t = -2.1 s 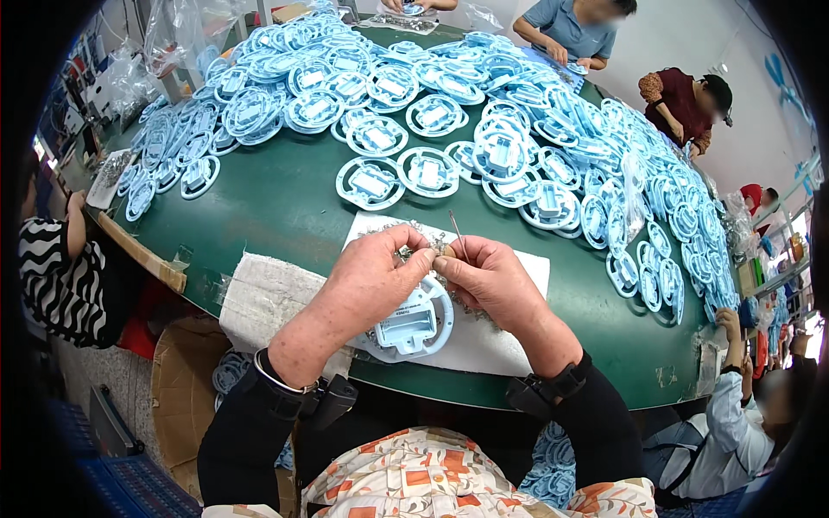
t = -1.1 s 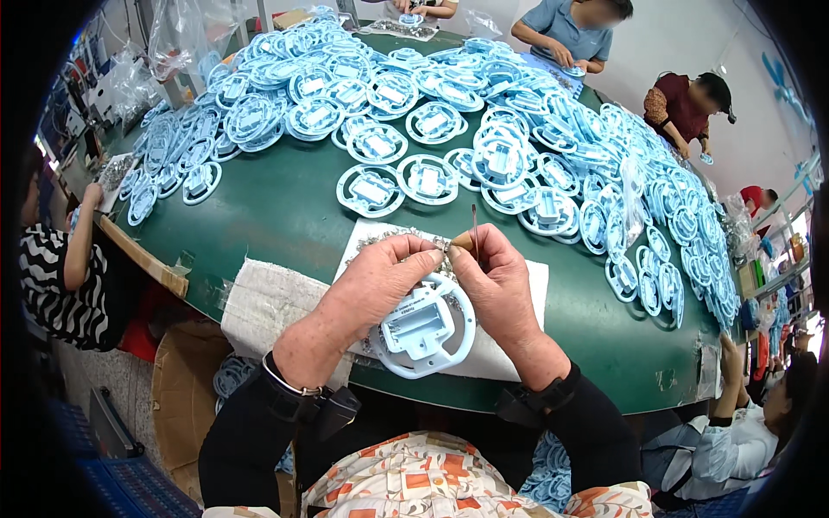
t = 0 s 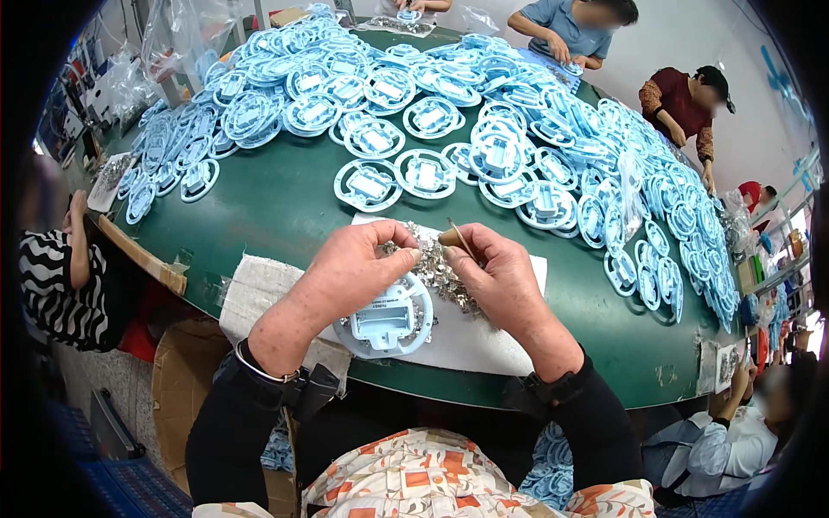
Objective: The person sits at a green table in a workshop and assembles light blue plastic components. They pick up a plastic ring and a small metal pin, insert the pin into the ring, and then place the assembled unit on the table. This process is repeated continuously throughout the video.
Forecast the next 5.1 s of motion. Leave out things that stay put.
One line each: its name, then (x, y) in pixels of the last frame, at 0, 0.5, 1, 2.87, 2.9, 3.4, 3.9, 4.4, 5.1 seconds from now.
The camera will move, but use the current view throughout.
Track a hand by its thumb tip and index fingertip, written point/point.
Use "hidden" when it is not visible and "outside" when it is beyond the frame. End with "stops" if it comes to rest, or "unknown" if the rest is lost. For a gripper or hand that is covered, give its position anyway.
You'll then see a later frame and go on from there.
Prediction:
light blue plastic ring: (383, 316) (386, 364) (422, 367) (452, 385) (451, 385) (451, 386) (451, 385) (457, 393) (435, 378)
thin metal pick tool: (461, 240) (488, 264) (520, 294) hidden hidden hidden hidden (511, 358) (523, 368)
small metal contact clip: (444, 271) (447, 296) (504, 317) hidden hidden hidden hidden hidden hidden
left hand: (412, 256)/(408, 257) (438, 304)/(438, 305) (432, 317)/(452, 321) (449, 351)/(453, 344) (449, 351)/(453, 343) (451, 353)/(454, 343) (450, 352)/(452, 343) (452, 354)/(467, 345) (447, 358)/(479, 349)
right hand: (445, 256)/(445, 247) (463, 304)/(459, 288) (505, 320)/(501, 319) (500, 397)/(482, 368) (500, 397)/(481, 367) (498, 398)/(478, 368) (504, 398)/(487, 372) (504, 379)/(502, 361) (512, 386)/(499, 373)

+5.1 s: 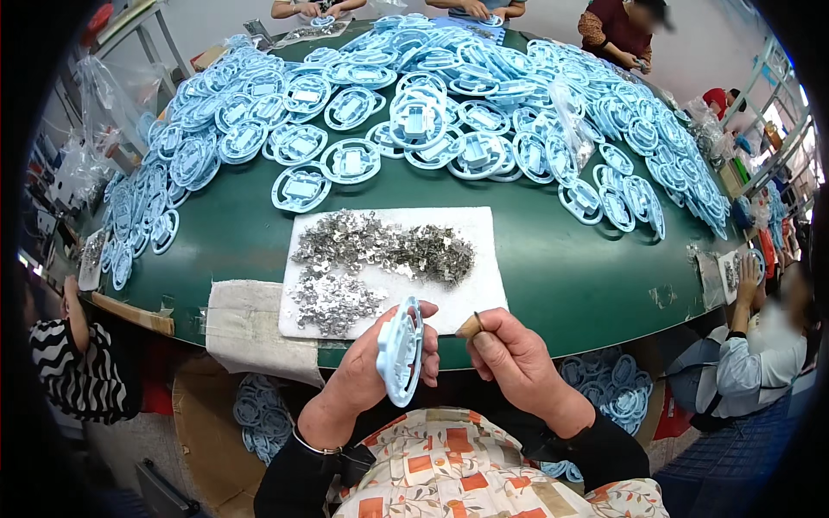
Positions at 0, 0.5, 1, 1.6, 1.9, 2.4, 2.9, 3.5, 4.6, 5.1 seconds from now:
light blue plastic ring: (402, 351) (394, 348) (309, 364) (234, 432) hidden hidden hidden hidden hidden hidden
light blue plastic ring: (350, 162) (350, 162) (350, 162) (350, 162) (350, 162) (354, 153) (405, 215) (446, 366) (409, 373) (424, 354)
thin metal pick tool: (479, 321) (423, 365) hidden hidden hidden hidden hidden hidden (438, 299) (473, 281)
small metal contact clip: hidden hidden hidden hidden hidden hidden hidden hidden (418, 293) (433, 303)
left hand: (394, 327)/(432, 313) (408, 348)/(422, 303) (260, 351)/(368, 336) (206, 429)/(209, 425) (205, 299)/(206, 287) (349, 161)/(354, 157) (369, 207)/(389, 202) (407, 357)/(427, 336) (404, 321)/(420, 321) (423, 307)/(428, 309)
right hand: (472, 342)/(456, 332) (433, 371)/(407, 341) (528, 328)/(511, 316) (556, 300)/(545, 289) (556, 304)/(546, 294) (552, 313)/(544, 304) (550, 306)/(537, 285) (496, 366)/(489, 364) (438, 304)/(427, 291) (442, 304)/(443, 304)

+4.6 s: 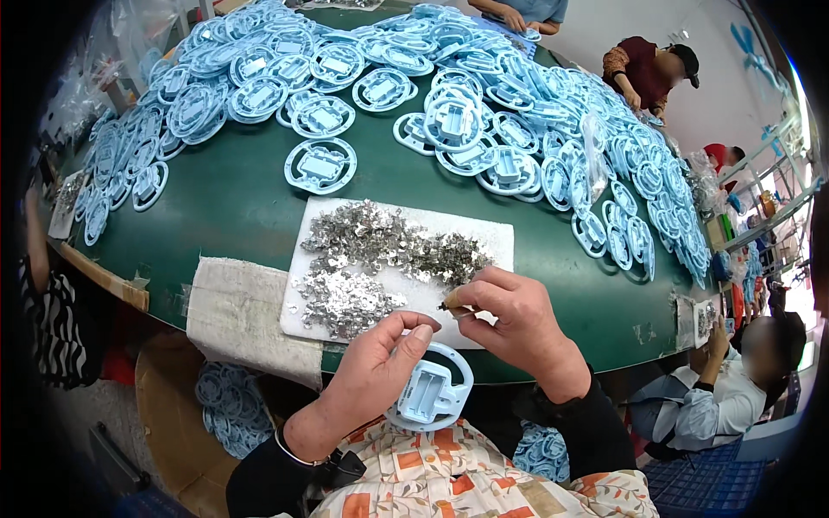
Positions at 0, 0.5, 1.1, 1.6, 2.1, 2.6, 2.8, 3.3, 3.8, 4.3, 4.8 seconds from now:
light blue plastic ring: (427, 387) (448, 370) (447, 338) (470, 334) (459, 354) (458, 355) (457, 354) (459, 354) (464, 381) (426, 359) (450, 412)
thin metal pick tool: (464, 315) (500, 302) hidden hidden (514, 350) (481, 356) (475, 351) (499, 339) (517, 338) (494, 354) (513, 357)
small metal contact clip: (443, 306) (457, 317) (503, 345) (495, 354) (493, 343) hidden hidden hidden hidden hidden hidden
left hand: (425, 333)/(436, 333) (450, 322)/(449, 322) (416, 309)/(430, 287) (432, 322)/(429, 287) (455, 350)/(441, 314) (455, 351)/(443, 315) (455, 352)/(443, 316) (455, 347)/(444, 313) (457, 370)/(470, 331) (406, 327)/(450, 328) (437, 381)/(454, 355)
right hand: (461, 319)/(455, 306) (467, 321)/(465, 320) (504, 345)/(504, 345) (501, 358)/(501, 360) (500, 350)/(508, 344) (482, 351)/(493, 343) (484, 349)/(491, 340) (482, 340)/(492, 327) (480, 354)/(469, 354) (459, 349)/(465, 324) (472, 366)/(466, 345)

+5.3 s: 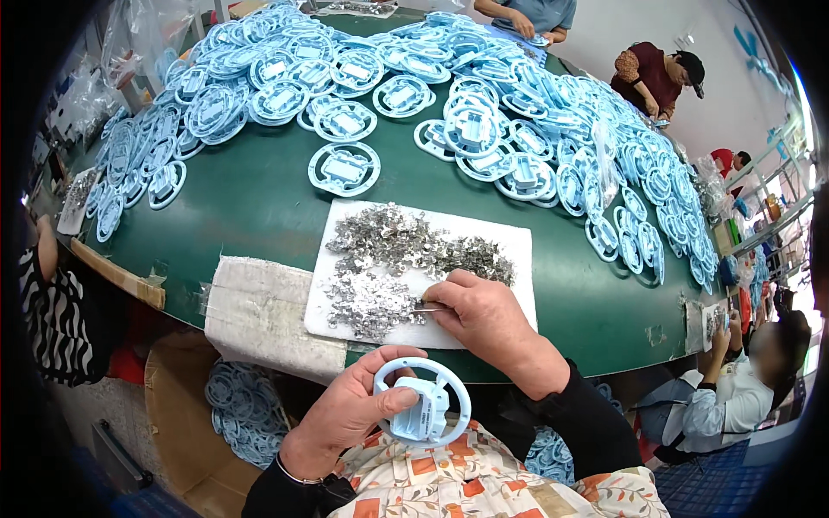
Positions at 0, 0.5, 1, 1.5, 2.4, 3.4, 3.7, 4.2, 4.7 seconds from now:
light blue plastic ring: (421, 403) (447, 386) (455, 376) (458, 372) (462, 371) (463, 369) (461, 368) (487, 380) (456, 374)
thin metal pick tool: (426, 310) (503, 330) (530, 339) (514, 360) hidden hidden (521, 330) (528, 326) (506, 327)
small metal contact clip: hidden (458, 325) (488, 339) (478, 351) hidden hidden hidden hidden hidden
left hand: (410, 393)/(417, 355) (442, 326)/(458, 332) (451, 334)/(462, 330) (452, 332)/(464, 326) (448, 331)/(460, 325) (448, 334)/(459, 323) (446, 332)/(465, 318) (469, 361)/(485, 329) (462, 364)/(491, 351)
right hand: (436, 312)/(433, 299) (471, 325)/(470, 316) (490, 347)/(495, 342) (481, 362)/(490, 354) (505, 368)/(489, 347) (508, 371)/(495, 358) (510, 351)/(510, 333) (527, 349)/(505, 342) (478, 359)/(488, 354)

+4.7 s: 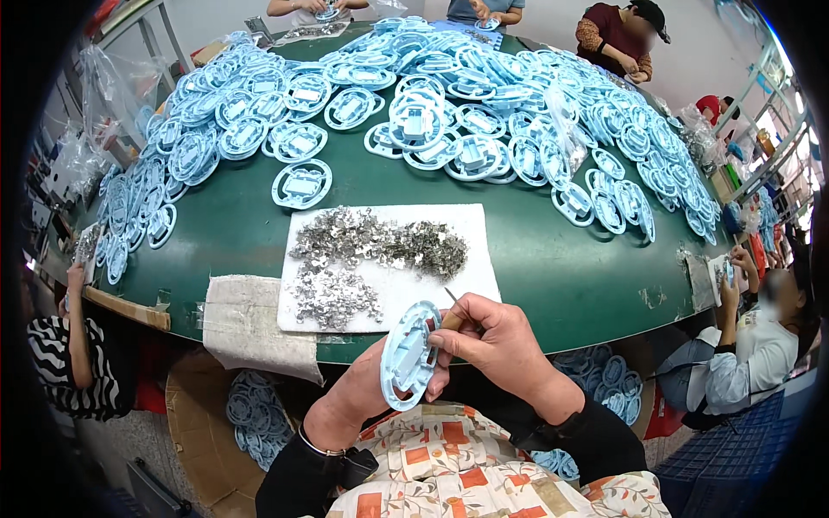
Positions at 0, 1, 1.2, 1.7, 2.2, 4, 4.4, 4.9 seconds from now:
light blue plastic ring: (411, 355) (307, 358) (309, 354) (405, 329) (383, 369) (410, 334) (429, 337) (432, 339)
thin metal pick tool: (459, 304) (392, 312) (401, 298) (395, 269) (389, 242) (470, 315) (480, 314) (481, 317)
small metal contact clip: hidden hidden hidden hidden hidden (437, 316) (452, 315) (456, 317)
left hand: (410, 343)/(444, 330) (282, 330)/(353, 324) (291, 326)/(357, 319) (370, 341)/(367, 301) (373, 349)/(383, 343) (390, 303)/(401, 293) (407, 307)/(414, 298) (409, 308)/(414, 298)
right hand: (432, 339)/(444, 333) (391, 319)/(399, 312) (393, 313)/(399, 301) (422, 360)/(415, 330) (396, 253)/(395, 244) (441, 322)/(445, 316) (456, 318)/(460, 313) (459, 320)/(463, 313)

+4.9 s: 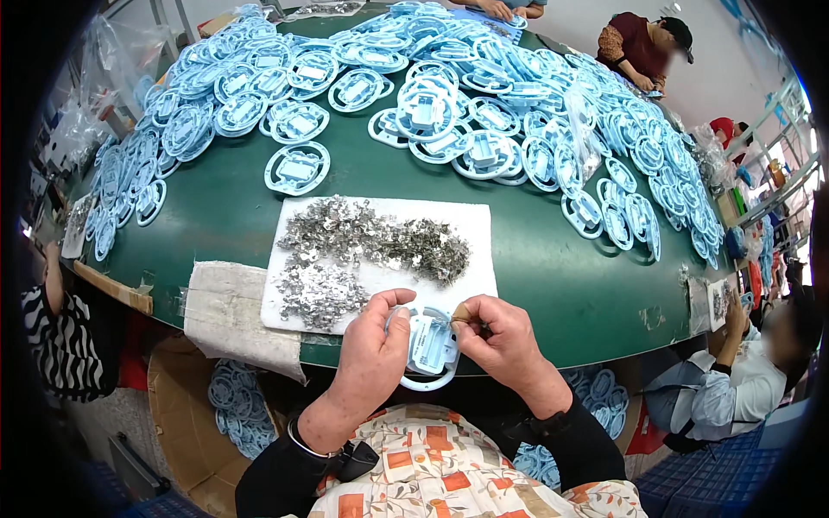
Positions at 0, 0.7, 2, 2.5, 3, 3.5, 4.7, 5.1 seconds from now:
light blue plastic ring: (425, 346) (431, 350) (444, 365) (399, 346) (397, 344) (206, 409) hidden hidden
light blue plastic ring: (297, 168) (297, 168) (297, 168) (297, 168) (297, 168) (297, 168) (295, 151) (250, 191)
thin metal pick tool: (479, 328) hidden (478, 315) (470, 343) (420, 366) hidden hidden (517, 313)
left hand: (403, 312)/(409, 300) (412, 309)/(416, 303) (425, 335)/(438, 312) (394, 320)/(437, 310) (406, 326)/(434, 311) (186, 381)/(225, 369) (309, 157)/(301, 155) (213, 177)/(232, 168)
right hand: (455, 329)/(460, 322) (472, 344)/(457, 316) (478, 335)/(462, 336) (465, 354)/(454, 325) (434, 372)/(412, 341) (505, 341)/(493, 327) (523, 321)/(509, 311) (504, 314)/(495, 298)

